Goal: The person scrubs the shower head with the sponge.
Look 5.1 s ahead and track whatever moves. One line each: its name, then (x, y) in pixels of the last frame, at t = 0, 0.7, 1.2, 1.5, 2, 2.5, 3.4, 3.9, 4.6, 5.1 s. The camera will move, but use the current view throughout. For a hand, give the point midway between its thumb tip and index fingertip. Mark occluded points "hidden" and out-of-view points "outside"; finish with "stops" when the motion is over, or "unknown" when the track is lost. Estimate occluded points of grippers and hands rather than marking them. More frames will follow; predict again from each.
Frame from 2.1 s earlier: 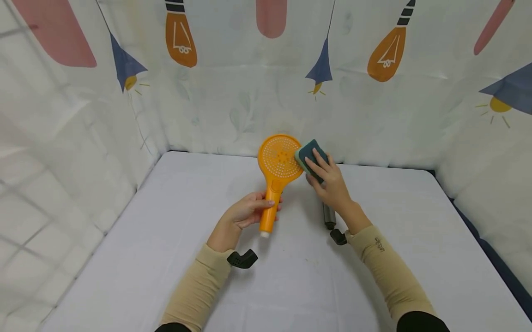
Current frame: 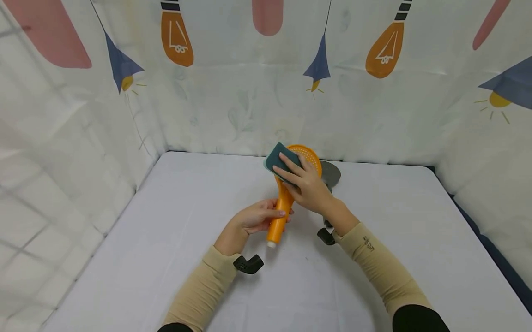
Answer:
orange shower head: (286, 194) (286, 196) (289, 188) (289, 187) (286, 190) (292, 191) (289, 189) (282, 192) (278, 182) (276, 179)
teal sponge: (283, 162) (283, 162) (304, 150) (311, 150) (288, 160) (313, 154) (312, 155) (288, 173) (302, 168) (308, 167)
left hand: (281, 213) (281, 213) (280, 212) (280, 212) (280, 211) (283, 216) (281, 212) (278, 207) (274, 203) (272, 198)
right hand: (272, 175) (270, 174) (290, 160) (295, 158) (275, 173) (296, 160) (296, 161) (280, 187) (292, 181) (299, 179)

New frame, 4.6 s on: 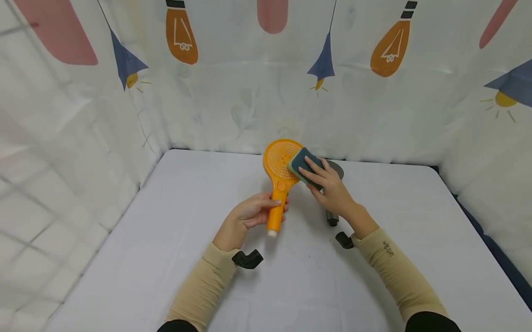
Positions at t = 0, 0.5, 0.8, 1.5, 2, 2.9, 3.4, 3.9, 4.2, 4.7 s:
orange shower head: (282, 181) (280, 178) (277, 176) (277, 177) (266, 179) (261, 178) (260, 177) stops
teal sponge: (306, 167) (312, 166) (316, 165) (316, 165) (311, 170) (304, 175) (298, 185) (294, 192) (284, 187) (289, 184)
left hand: (277, 201) (275, 196) (274, 194) (274, 194) (269, 187) (256, 177) (250, 175) stops
right hand: (296, 179) (303, 177) (307, 176) (305, 177) (303, 181) (295, 187) (289, 198) (287, 203) (277, 204) (281, 197)

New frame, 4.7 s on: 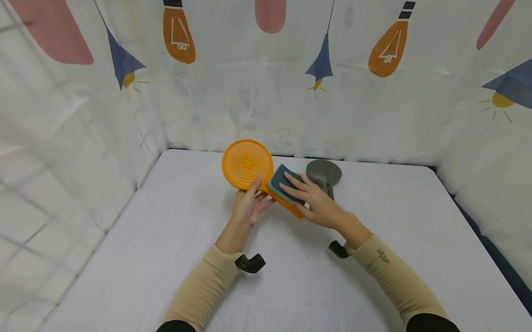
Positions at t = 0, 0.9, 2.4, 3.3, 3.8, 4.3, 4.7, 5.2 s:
orange shower head: (258, 173) (256, 172) (252, 171) (244, 169) (254, 171) (259, 173) (252, 170) (259, 173)
teal sponge: (287, 184) (280, 187) (282, 198) (289, 196) (281, 187) (286, 188) (286, 191) (290, 190)
left hand: (249, 175) (247, 173) (240, 172) (230, 166) (243, 171) (249, 174) (240, 171) (248, 174)
right hand: (278, 198) (271, 203) (276, 212) (283, 208) (276, 197) (279, 198) stops

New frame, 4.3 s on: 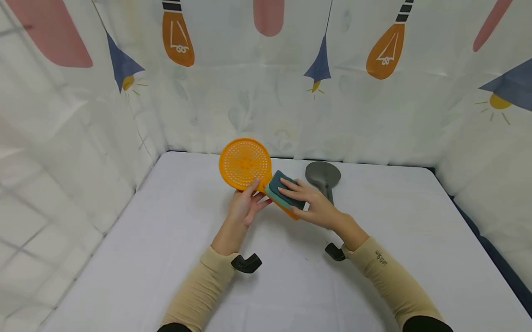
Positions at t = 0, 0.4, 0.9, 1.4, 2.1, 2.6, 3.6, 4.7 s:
orange shower head: (258, 174) (251, 172) (258, 175) (247, 171) (248, 172) (248, 171) (243, 171) (253, 174)
teal sponge: (285, 190) (285, 192) (289, 192) (294, 197) (290, 196) (296, 192) stops
left hand: (248, 176) (239, 172) (247, 176) (233, 170) (241, 176) (238, 171) (240, 171) (244, 173)
right hand: (278, 199) (278, 201) (281, 200) (287, 207) (281, 210) (290, 204) stops

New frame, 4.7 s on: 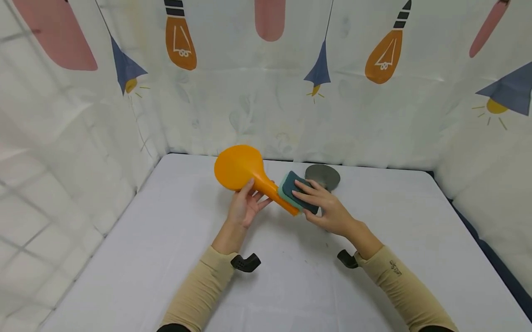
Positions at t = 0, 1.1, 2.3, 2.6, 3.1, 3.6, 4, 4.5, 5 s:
orange shower head: (254, 176) (248, 173) (234, 170) (250, 172) (240, 169) (256, 173) (243, 169) (254, 173) (247, 169)
teal sponge: (298, 191) (283, 191) (283, 194) (283, 187) (290, 196) (283, 186) (290, 198) (281, 189) (291, 197)
left hand: (244, 175) (240, 173) (224, 170) (240, 173) (228, 168) (247, 175) (231, 167) (246, 175) (237, 169)
right hand: (291, 203) (275, 206) (274, 211) (275, 198) (284, 208) (277, 197) (284, 210) (271, 206) (284, 211)

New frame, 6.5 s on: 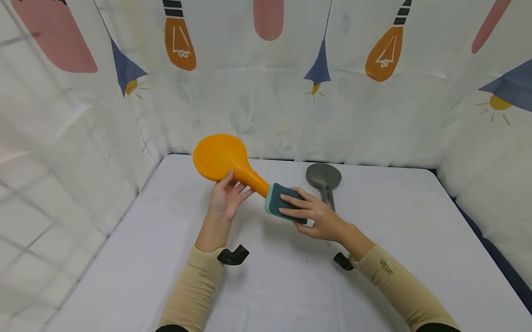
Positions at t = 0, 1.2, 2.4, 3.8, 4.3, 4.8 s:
orange shower head: (238, 167) (247, 170) (211, 174) (199, 187) stops
teal sponge: (286, 203) (294, 197) (340, 179) (351, 183) stops
left hand: (225, 166) (243, 171) (198, 173) (183, 185) (176, 187) (175, 179)
right hand: (279, 218) (288, 211) (331, 189) (343, 191) stops

